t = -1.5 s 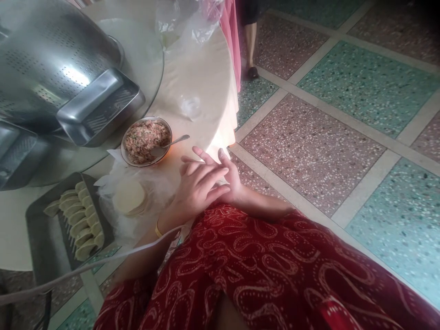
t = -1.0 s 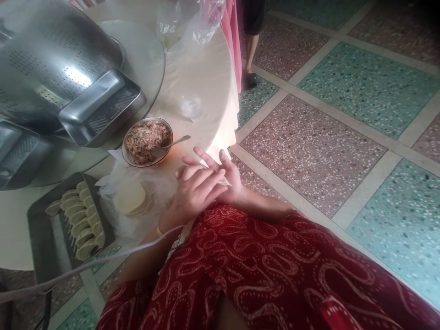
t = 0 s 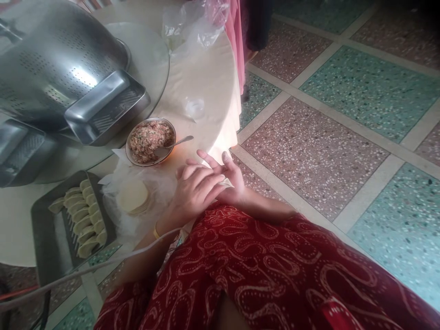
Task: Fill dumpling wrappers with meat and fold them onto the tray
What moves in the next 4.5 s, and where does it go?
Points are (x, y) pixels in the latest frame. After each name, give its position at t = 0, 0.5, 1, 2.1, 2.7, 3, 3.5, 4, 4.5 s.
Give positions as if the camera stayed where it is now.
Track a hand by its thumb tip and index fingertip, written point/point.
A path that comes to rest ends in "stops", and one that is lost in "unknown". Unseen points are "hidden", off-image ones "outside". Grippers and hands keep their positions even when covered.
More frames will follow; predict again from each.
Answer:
left hand: (221, 186)/(225, 180) (216, 182)/(217, 178) (220, 185)/(220, 179) (221, 180)/(223, 180) (221, 181)/(226, 181) (223, 183)/(227, 184) (232, 186)/(232, 185) (232, 186)/(233, 181) (219, 182)/(221, 180)
right hand: (221, 151)/(198, 153) (225, 150)/(202, 152) (226, 150)/(203, 151) (226, 152)/(204, 152) (224, 152)/(201, 153) (223, 152)/(200, 154) (224, 154)/(200, 155) (223, 151)/(198, 155) (230, 148)/(204, 148)

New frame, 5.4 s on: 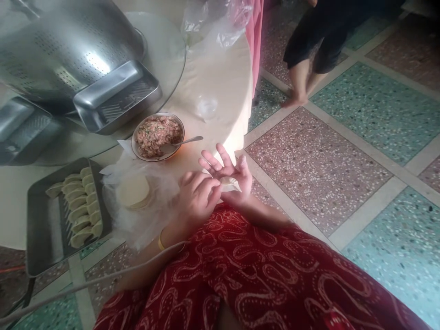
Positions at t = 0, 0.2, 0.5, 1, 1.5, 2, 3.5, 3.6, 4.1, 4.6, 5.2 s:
folded dumpling: (230, 184) (225, 186) (225, 188) (224, 189) (225, 192) (226, 196) (221, 186) (220, 186) (219, 187) (217, 187) (210, 189)
left hand: (218, 185)/(218, 187) (216, 186)/(215, 189) (216, 187)/(217, 187) (220, 190)/(220, 189) (219, 191)/(220, 190) (223, 197)/(221, 197) (211, 193)/(207, 195) (210, 193)/(206, 197) (210, 195)/(206, 199) (206, 190)/(204, 194) (200, 192)/(200, 189)
right hand: (241, 152)/(217, 148) (234, 155)/(213, 154) (232, 156)/(210, 155) (230, 157)/(208, 157) (227, 159)/(205, 160) (223, 160)/(199, 165) (234, 155)/(214, 153) (234, 155)/(214, 153) (234, 156)/(213, 153) (228, 158)/(208, 156) (220, 159)/(200, 159)

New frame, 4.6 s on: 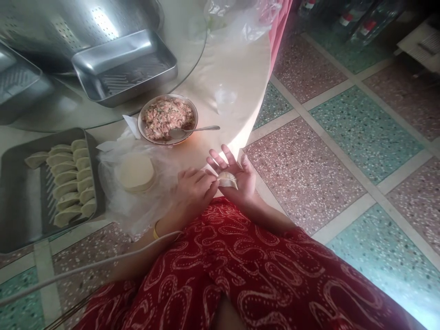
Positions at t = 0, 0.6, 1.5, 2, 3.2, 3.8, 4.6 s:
folded dumpling: (228, 180) (221, 180) (220, 178) (213, 180) outside (29, 172) (34, 170)
left hand: (216, 181)/(212, 185) (211, 181)/(211, 179) (204, 185)/(202, 180) (201, 188)/(198, 177) outside (31, 175)/(43, 175) (36, 175)/(49, 167)
right hand: (243, 152)/(224, 147) (235, 152)/(215, 148) (234, 149)/(215, 146) (227, 149)/(207, 145) (166, 181)/(155, 168) (173, 177)/(166, 162) (178, 175)/(171, 162)

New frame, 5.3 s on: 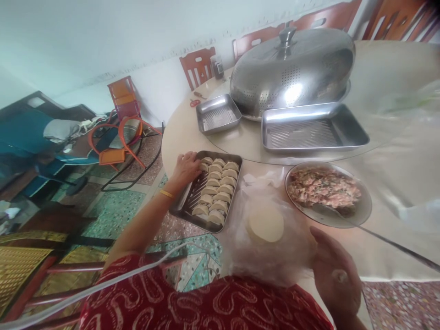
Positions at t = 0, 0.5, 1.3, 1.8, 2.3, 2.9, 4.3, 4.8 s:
round dumpling wrapper: (265, 221) (265, 221) (265, 221) (273, 224) (274, 215) (281, 206) (311, 286) (309, 267)
left hand: (200, 171)/(201, 164) (215, 189)/(219, 192) (264, 235)/(264, 229) (264, 228)/(259, 229) (264, 219)/(262, 221) (253, 203)/(276, 210) (285, 236)/(334, 253) (294, 229)/(328, 247)
right hand: (333, 269)/(322, 240) (328, 269)/(317, 243) (341, 310)/(333, 291) (328, 292)/(318, 278) (273, 227)/(270, 224) (272, 203)/(268, 207) (316, 282)/(309, 276) (403, 277)/(383, 260)

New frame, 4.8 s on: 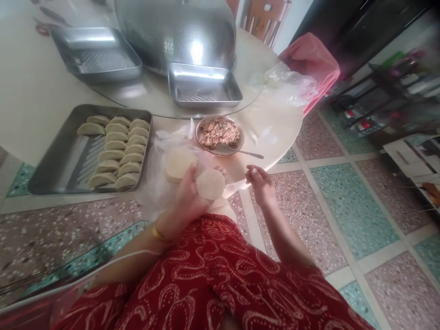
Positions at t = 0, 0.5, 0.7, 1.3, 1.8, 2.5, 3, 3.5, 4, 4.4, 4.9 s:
metal spoon: (242, 152) (236, 144) (222, 131) (216, 143) (220, 142) (234, 137) (243, 133) (244, 133) (238, 136) (232, 146) (237, 141)
right hand: (251, 168)/(246, 166) (245, 151)/(241, 150) (233, 140)/(227, 138) (222, 146)/(218, 147) (222, 148)/(216, 150) (233, 146)/(227, 145) (250, 140)/(245, 143) (248, 137)/(243, 139) (239, 139)/(233, 144) (236, 155)/(230, 157) (244, 144)/(239, 144)

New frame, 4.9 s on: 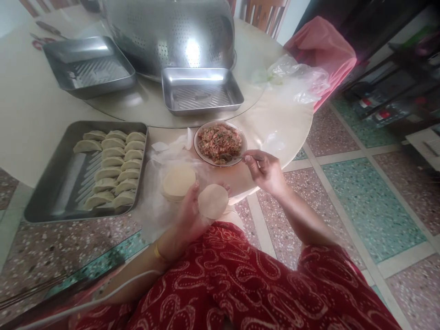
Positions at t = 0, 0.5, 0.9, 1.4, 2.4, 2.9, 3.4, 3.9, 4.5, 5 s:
round dumpling wrapper: (212, 202) (212, 190) (215, 184) (211, 188) (215, 191) (214, 188) (215, 186) (216, 192) stops
metal spoon: (237, 160) (239, 156) (241, 165) (235, 189) (239, 162) (238, 152) (246, 171) (243, 193) (247, 197) (246, 200)
left hand: (200, 182)/(221, 183) (199, 175)/(221, 176) (200, 169)/(222, 167) (193, 172)/(218, 169) (201, 176)/(223, 176) (202, 173)/(222, 175) (199, 171)/(222, 168) (197, 173)/(225, 171) stops
right hand: (246, 158)/(241, 156) (252, 151)/(247, 156) (256, 156)/(251, 160) (253, 197)/(244, 199) (249, 165)/(243, 166) (249, 142)/(244, 149) (265, 167)/(258, 171) (263, 200)/(254, 200) (279, 202)/(272, 201) (273, 207)/(265, 206)

